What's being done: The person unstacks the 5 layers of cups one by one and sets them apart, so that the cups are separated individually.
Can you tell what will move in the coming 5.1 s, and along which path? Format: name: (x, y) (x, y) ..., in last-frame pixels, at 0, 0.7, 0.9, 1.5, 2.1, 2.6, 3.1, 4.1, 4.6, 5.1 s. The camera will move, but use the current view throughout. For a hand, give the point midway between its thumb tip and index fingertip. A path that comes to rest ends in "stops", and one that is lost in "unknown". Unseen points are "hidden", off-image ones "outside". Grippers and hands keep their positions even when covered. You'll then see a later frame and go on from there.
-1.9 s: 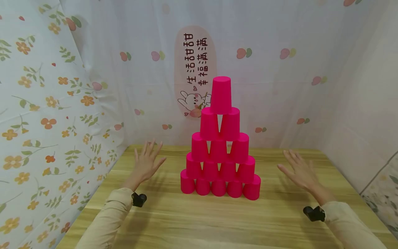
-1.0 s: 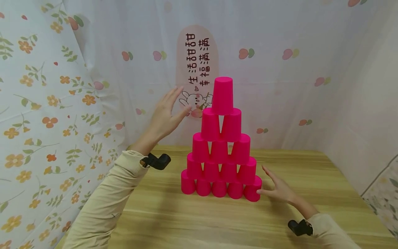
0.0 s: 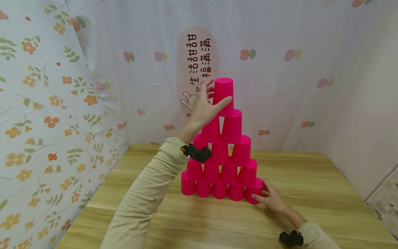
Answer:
pink plastic cup: (223, 97) (214, 88) (196, 87) (144, 122) (140, 152) (144, 163) (147, 161) (143, 152) stops
left hand: (223, 88) (215, 83) (197, 82) (143, 119) (140, 150) (144, 163) (146, 163) (184, 119) (209, 117) (211, 119)

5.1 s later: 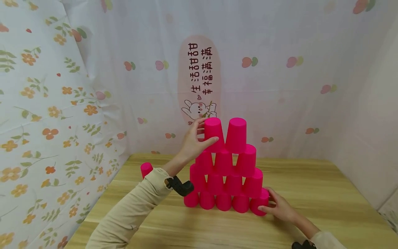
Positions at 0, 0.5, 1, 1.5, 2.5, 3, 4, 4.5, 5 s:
pink plastic cup: (214, 135) (185, 127) (159, 145) (160, 164) (160, 172) (160, 168) stops
pink plastic cup: (236, 135) (236, 135) (236, 135) (236, 135) (236, 135) (236, 135) (236, 135) (236, 135) (218, 125)
left hand: (214, 128) (185, 122) (157, 141) (161, 162) (160, 170) (161, 153) (227, 117) (238, 129) (218, 119)

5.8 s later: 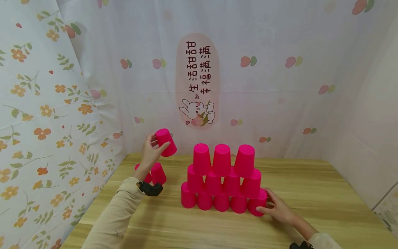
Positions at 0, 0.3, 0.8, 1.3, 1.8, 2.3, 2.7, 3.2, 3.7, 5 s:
pink plastic cup: (166, 142) (167, 156) (171, 167) (171, 173) stops
pink plastic cup: (202, 159) (202, 159) (202, 159) (202, 159) (202, 159) (202, 159) (202, 159) (202, 159) (202, 159) (128, 171)
left hand: (165, 138) (166, 153) (171, 165) (172, 170) (171, 170) (171, 167) (178, 143) (199, 146) (203, 156) (129, 170)

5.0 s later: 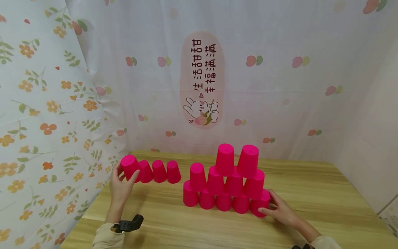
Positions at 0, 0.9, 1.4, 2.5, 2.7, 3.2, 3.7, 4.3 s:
pink plastic cup: (131, 168) (135, 185) stops
pink plastic cup: (225, 160) (225, 160) (225, 160) (225, 160) (225, 160) (225, 160) (225, 159) (197, 147)
left hand: (132, 167) (134, 184) (135, 183) (164, 146) (192, 146) (226, 147) (228, 154) (198, 144)

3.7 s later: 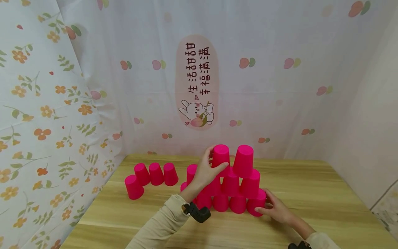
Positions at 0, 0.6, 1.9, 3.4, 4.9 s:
pink plastic cup: (221, 160) (193, 149) (150, 186) (147, 184) (147, 184)
left hand: (224, 155) (194, 145) (150, 183) (203, 142) (241, 150)

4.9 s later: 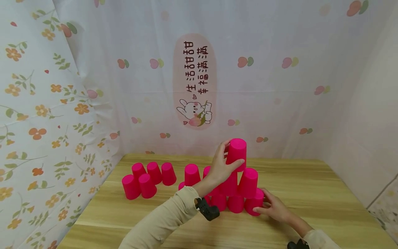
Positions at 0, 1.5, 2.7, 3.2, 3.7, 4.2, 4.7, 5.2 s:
pink plastic cup: (236, 155) (160, 175) (163, 186) stops
pink plastic cup: (192, 176) (192, 176) (192, 176) (192, 176) (192, 176) (192, 176) (193, 178) (163, 170)
left hand: (240, 149) (161, 171) (163, 183) (162, 180) (179, 162) (195, 169) (194, 171) (164, 164)

